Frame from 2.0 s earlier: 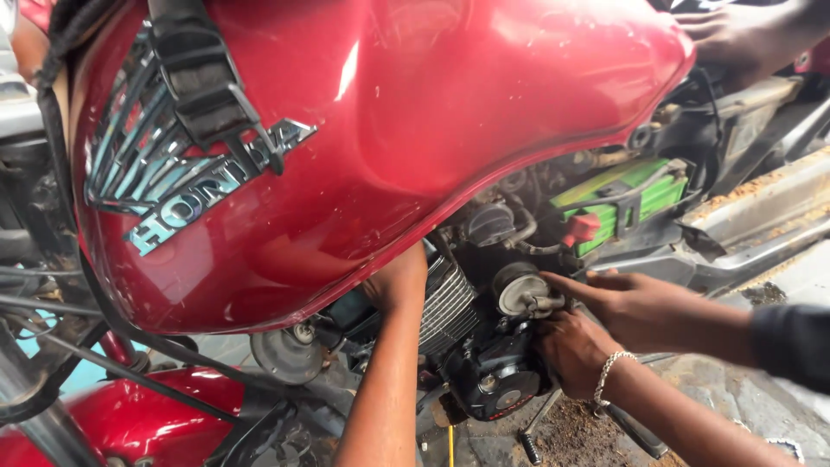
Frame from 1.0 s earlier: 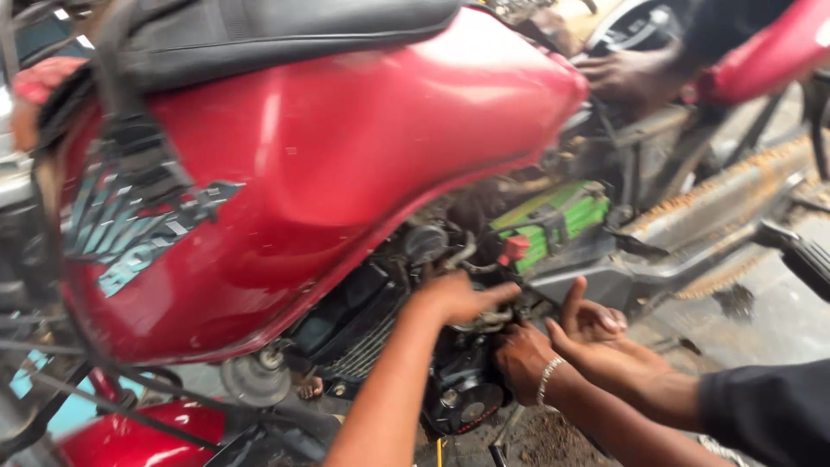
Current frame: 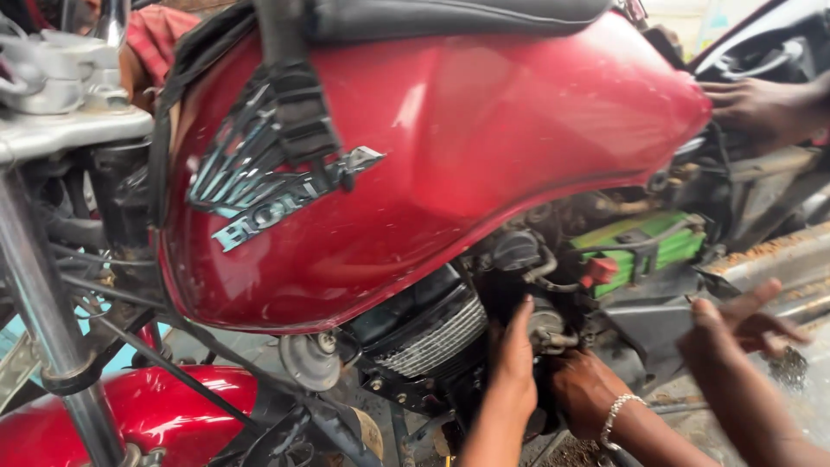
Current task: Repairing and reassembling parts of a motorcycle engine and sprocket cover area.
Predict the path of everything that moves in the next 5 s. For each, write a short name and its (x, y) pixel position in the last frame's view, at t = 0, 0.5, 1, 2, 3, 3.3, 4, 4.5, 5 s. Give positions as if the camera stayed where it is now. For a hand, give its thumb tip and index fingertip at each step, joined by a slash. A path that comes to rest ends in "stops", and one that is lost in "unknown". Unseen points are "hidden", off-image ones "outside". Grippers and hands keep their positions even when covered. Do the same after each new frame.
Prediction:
left hand: (528, 302)/(514, 299) (535, 297)/(520, 283) (533, 300)/(507, 301) (560, 324)/(508, 306) (567, 337)/(503, 310) (592, 341)/(523, 287) (579, 330)/(524, 291) (568, 416)/(538, 350) (549, 391)/(527, 369)
right hand: (574, 404)/(567, 397) (569, 401)/(554, 385) (576, 405)/(561, 387) (556, 393)/(549, 372) (575, 397)/(559, 378) (572, 405)/(559, 390) (583, 413)/(574, 399) (572, 417)/(564, 398) (574, 404)/(573, 401)

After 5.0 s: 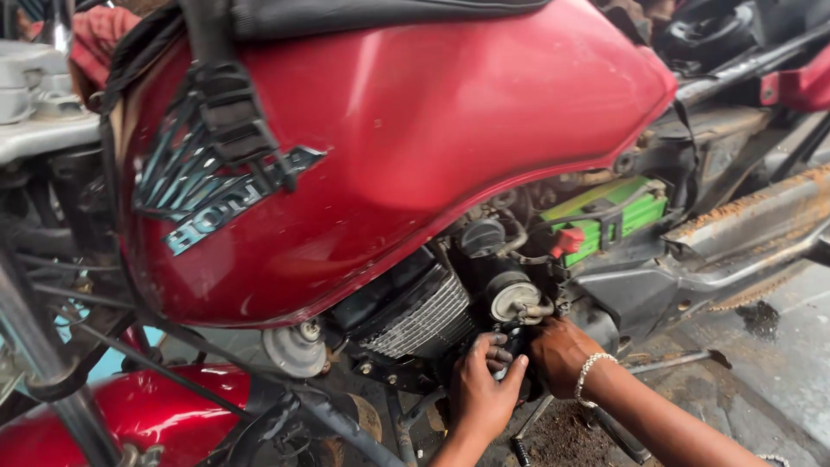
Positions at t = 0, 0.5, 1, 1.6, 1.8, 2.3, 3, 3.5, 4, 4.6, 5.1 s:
dark grey sprocket cover: (590, 324) (595, 330) (593, 327) (594, 326) (598, 326) (596, 321) (589, 312) (594, 316) (584, 313) (609, 321) (611, 327)
left hand: (524, 360)/(503, 340) (530, 341)/(494, 321) (533, 359)/(522, 355) (586, 445)/(531, 389) (598, 447)/(537, 395) (567, 391)/(530, 392) (553, 372)/(536, 378) (549, 367)/(538, 365) (564, 382)/(544, 383) (582, 390)/(548, 359) (554, 365)/(551, 368)
right hand: (552, 370)/(550, 368) (551, 371)/(541, 363) (549, 372)/(546, 362) (559, 390)/(536, 345) (561, 388)/(539, 350) (561, 384)/(542, 354) (552, 372)/(544, 354) (545, 366)/(553, 337) (544, 371)/(531, 356) (565, 363)/(545, 329) (576, 379)/(539, 325)

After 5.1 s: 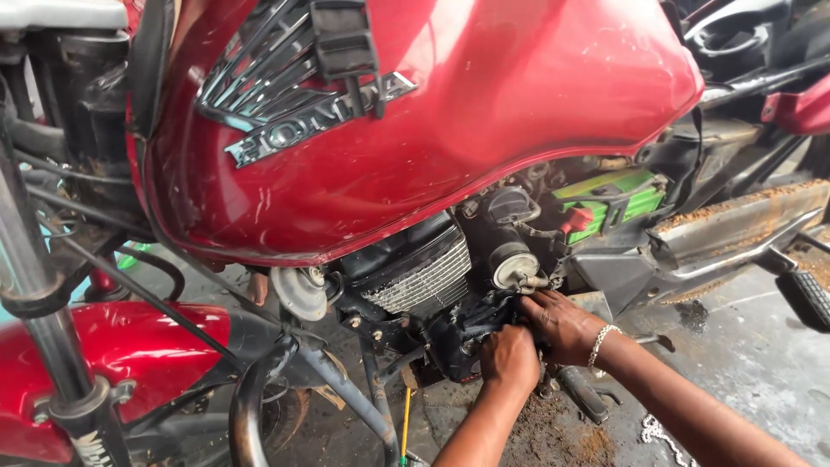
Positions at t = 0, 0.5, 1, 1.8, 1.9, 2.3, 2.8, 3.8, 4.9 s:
dark grey sprocket cover: (584, 310) (565, 316) (558, 323) (553, 319) (552, 320) (533, 325) (525, 328) (531, 326) (555, 315)
left hand: (524, 342)/(520, 345) (528, 344)/(514, 329) (510, 316)/(512, 348) (519, 342)/(502, 322) (524, 345)/(502, 322) (528, 350)/(501, 319) (529, 351)/(496, 318) (534, 345)/(505, 319) (538, 341)/(514, 320)
right hand: (545, 355)/(518, 302) (558, 339)/(559, 308) (545, 346)/(579, 300) (584, 336)/(581, 334) (585, 344)/(572, 347) (542, 359)/(535, 354) (531, 356)/(521, 350) (534, 355)/(524, 348) (571, 344)/(569, 356)

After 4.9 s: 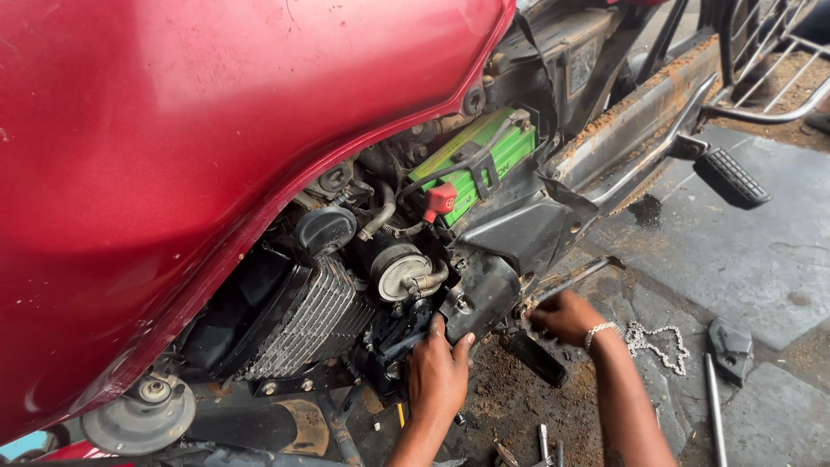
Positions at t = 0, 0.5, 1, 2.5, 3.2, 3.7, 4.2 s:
left hand: (470, 334)/(443, 318) (469, 329)/(445, 319) (468, 329)/(451, 319) (486, 365)/(473, 367) (482, 369)/(451, 353) (505, 372)/(448, 344) (515, 374)/(458, 346)
right hand: (521, 307)/(526, 316) (502, 302)/(518, 288) (489, 319)/(516, 279) (510, 319)/(529, 273) (511, 321)/(526, 282) (509, 315)/(522, 282) (514, 309)/(529, 274)

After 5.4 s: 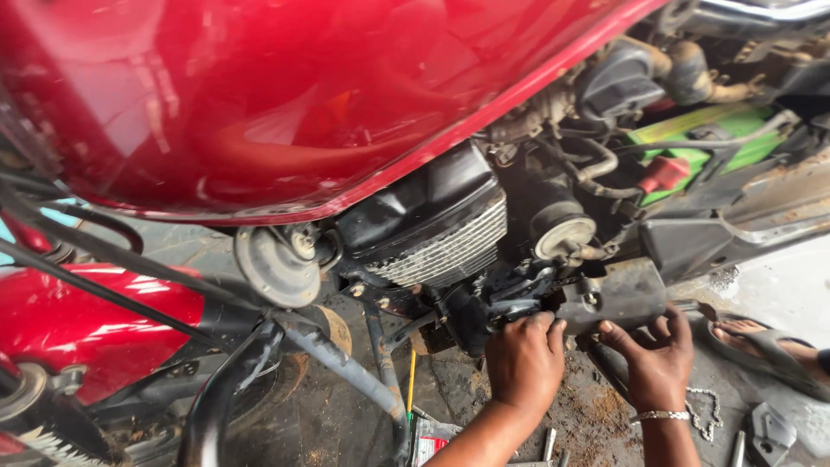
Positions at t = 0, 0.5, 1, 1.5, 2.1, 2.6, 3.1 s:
dark grey sprocket cover: (613, 297) (604, 298) (615, 295) (612, 290) (592, 288) (586, 286) (566, 281)
left hand: (560, 319)/(553, 320) (554, 335)/(533, 260) (556, 336)/(537, 259) (560, 330)/(552, 265) (563, 326)/(553, 265) (565, 317)/(562, 265) (562, 314)/(552, 268)
right hand: (607, 325)/(644, 302) (601, 326)/(641, 300) (616, 321)/(651, 303) (615, 316)/(649, 292) (621, 305)/(627, 287) (614, 301)/(627, 296) (587, 298)/(600, 302)

